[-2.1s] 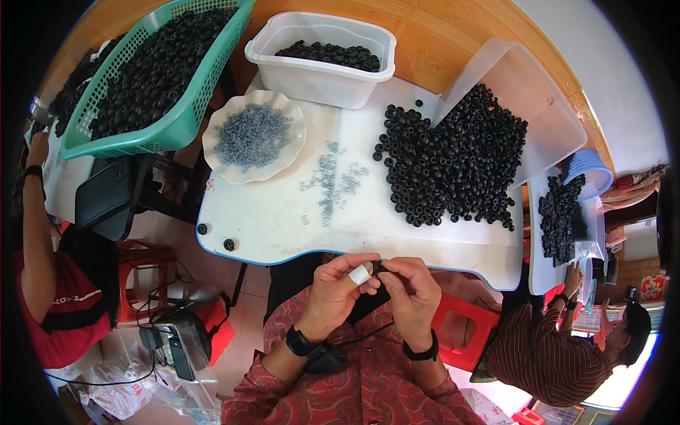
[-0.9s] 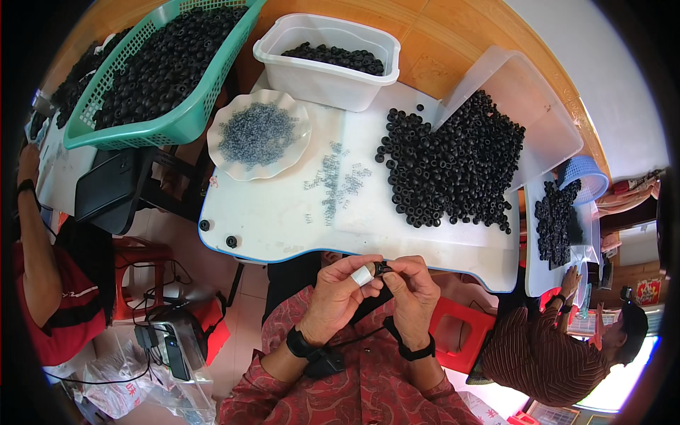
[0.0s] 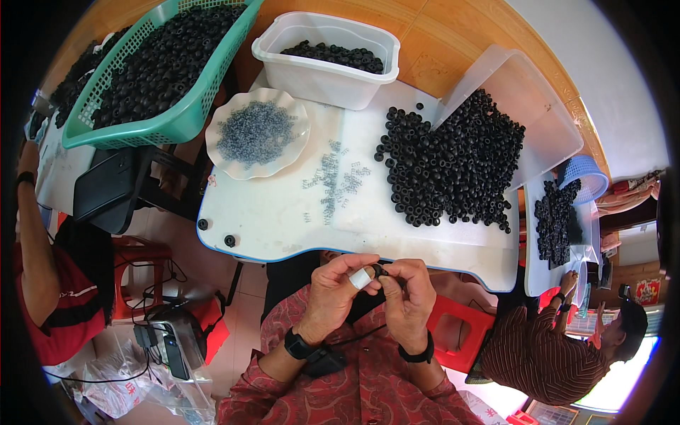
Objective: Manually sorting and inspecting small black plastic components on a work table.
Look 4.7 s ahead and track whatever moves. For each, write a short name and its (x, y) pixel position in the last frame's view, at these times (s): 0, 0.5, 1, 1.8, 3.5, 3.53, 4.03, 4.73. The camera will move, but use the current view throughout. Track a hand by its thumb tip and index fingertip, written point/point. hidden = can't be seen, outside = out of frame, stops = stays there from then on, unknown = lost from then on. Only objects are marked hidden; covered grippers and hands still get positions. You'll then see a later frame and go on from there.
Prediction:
left hand: (367, 271)/(374, 257) (370, 275)/(372, 262) (373, 279)/(374, 266) (372, 281)/(375, 268) (363, 286)/(372, 264) (362, 288)/(372, 264) (364, 297)/(373, 264) (361, 286)/(375, 263)
right hand: (387, 275)/(391, 267) (383, 278)/(386, 270) (378, 284)/(381, 273) (378, 285)/(380, 276) (341, 298)/(372, 253) (341, 299)/(374, 252) (339, 306)/(387, 247) (337, 290)/(371, 249)

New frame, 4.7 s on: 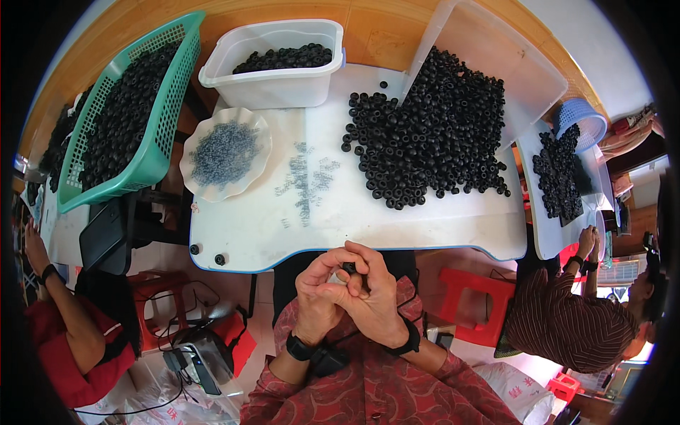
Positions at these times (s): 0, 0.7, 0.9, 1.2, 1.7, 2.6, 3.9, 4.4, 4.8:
left hand: (336, 284)/(354, 257) (325, 271)/(338, 252) (335, 271)/(345, 250) (343, 270)/(350, 246) (350, 269)/(356, 243) (353, 270)/(358, 250) (361, 282)/(355, 255) (356, 287)/(353, 262) (357, 284)/(356, 256)
right hand: (321, 290)/(350, 243) (350, 281)/(354, 267) (355, 275)/(352, 267) (359, 272)/(355, 265) (364, 272)/(362, 265) (367, 272)/(368, 256) (361, 278)/(361, 269) (364, 289)/(361, 275) (361, 283)/(360, 268)

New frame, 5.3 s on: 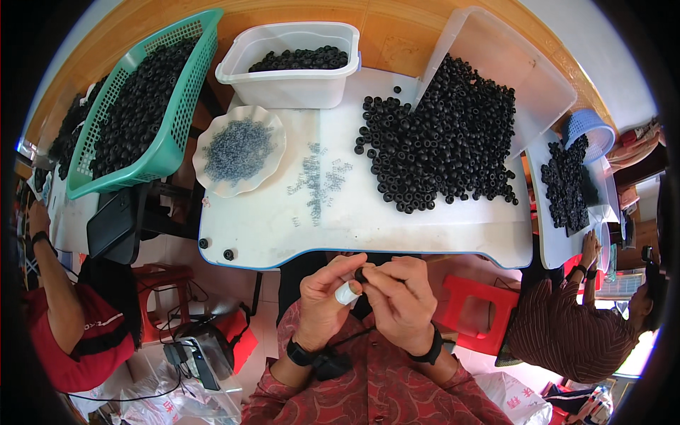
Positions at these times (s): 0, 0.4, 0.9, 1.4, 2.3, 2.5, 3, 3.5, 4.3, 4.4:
small black plastic wheel: (360, 274) (353, 280) (364, 271) (361, 269) (355, 265) (355, 265) (361, 266) (367, 268) (375, 265) (375, 265)
left hand: (362, 288)/(361, 255) (350, 300)/(356, 261) (360, 292)/(362, 253) (361, 283)/(367, 258) (361, 278)/(360, 246) (361, 278)/(358, 242) (368, 279)/(372, 245) (363, 275)/(372, 252) (371, 269)/(375, 254) (370, 268)/(375, 254)
right hand: (369, 285)/(368, 270) (370, 292)/(377, 267) (370, 287)/(361, 275) (371, 282)/(367, 271) (373, 273)/(372, 257) (370, 270)/(364, 259) (377, 269)/(375, 260) (376, 266)/(375, 263) (444, 209)/(441, 188) (443, 208)/(439, 187)

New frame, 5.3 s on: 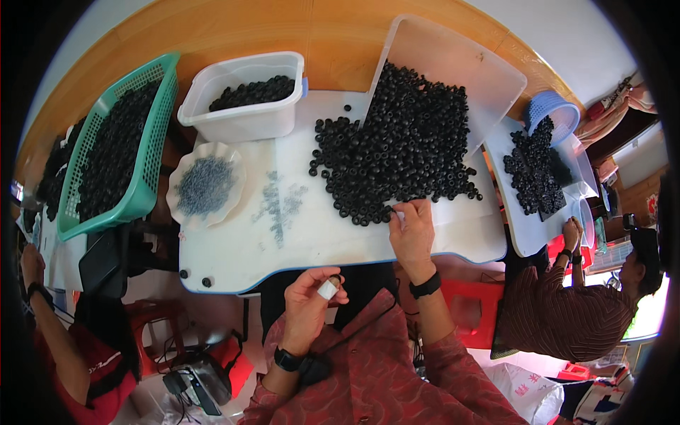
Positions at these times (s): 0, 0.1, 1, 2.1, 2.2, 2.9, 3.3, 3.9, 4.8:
small black plastic wheel: (339, 279) (328, 277) (335, 295) (321, 280) (315, 279) (292, 276) (295, 275) (302, 271) (326, 277)
small black plastic ring: hidden (395, 215) (363, 277) hidden hidden hidden hidden hidden hidden
tiny clear plastic ring: hidden hidden hidden hidden hidden (295, 218) (300, 228) (303, 269) hidden
left hand: (332, 282)/(335, 269) (325, 281)/(327, 269) (324, 296)/(334, 282) (312, 285)/(319, 269) (307, 284)/(314, 268) (282, 280)/(290, 265) (285, 279)/(292, 265) (292, 276)/(297, 259) (317, 280)/(324, 265)
right hand: (397, 214)/(399, 208) (396, 218)/(398, 212) (369, 280)/(363, 267) (341, 271)/(338, 260) (332, 264)/(330, 255) (304, 230)/(299, 217) (304, 231)/(304, 226) (312, 273)/(310, 266) (330, 277)/(332, 270)

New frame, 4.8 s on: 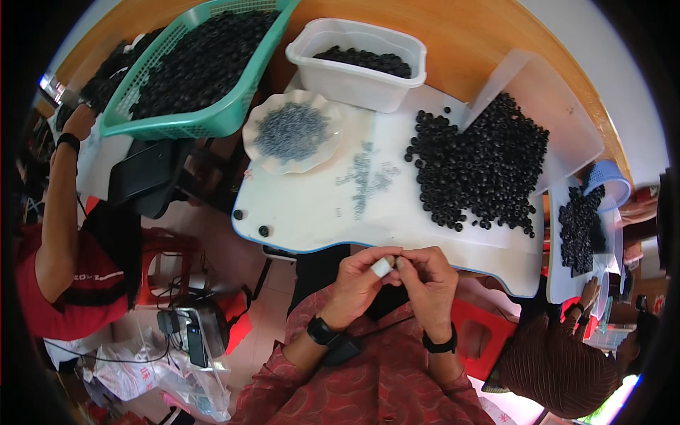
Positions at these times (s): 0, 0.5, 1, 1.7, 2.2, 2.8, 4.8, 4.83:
small black plastic wheel: (395, 261) (402, 263) (406, 271) (404, 271) (388, 276) (400, 275) (406, 274) (405, 274)
left hand: (385, 262)/(396, 249) (393, 265)/(402, 252) (394, 276)/(406, 264) (391, 275)/(401, 265) (378, 277)/(387, 263) (390, 276)/(402, 264) stops
right hand: (401, 262)/(405, 256) (407, 264)/(409, 259) (410, 273)/(414, 265) (406, 277)/(411, 267) (404, 283)/(400, 266) (419, 285)/(424, 261) (421, 278)/(421, 265) (420, 279)/(420, 265)

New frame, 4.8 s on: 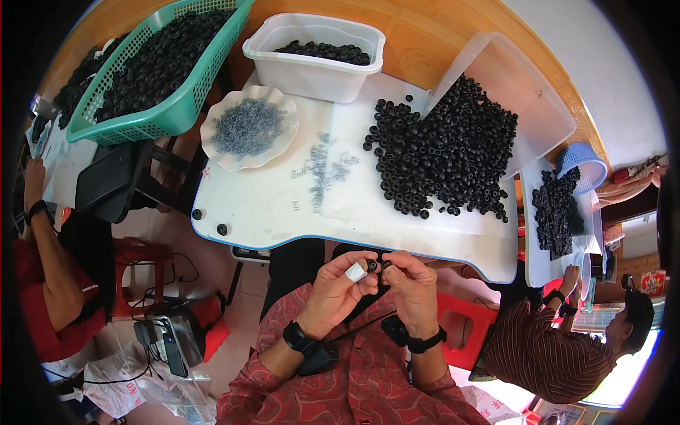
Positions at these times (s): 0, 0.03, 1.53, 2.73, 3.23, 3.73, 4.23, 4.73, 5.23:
left hand: (358, 265)/(371, 254) (358, 265)/(371, 254) (359, 266)/(368, 253) (352, 270)/(357, 255) (355, 268)/(361, 256) stops
right hand: (388, 270)/(387, 256) (387, 270)/(386, 256) (379, 270)/(379, 258) (369, 274)/(366, 263) (366, 282)/(368, 268) (369, 282)/(371, 267) (373, 278)/(374, 266) stops

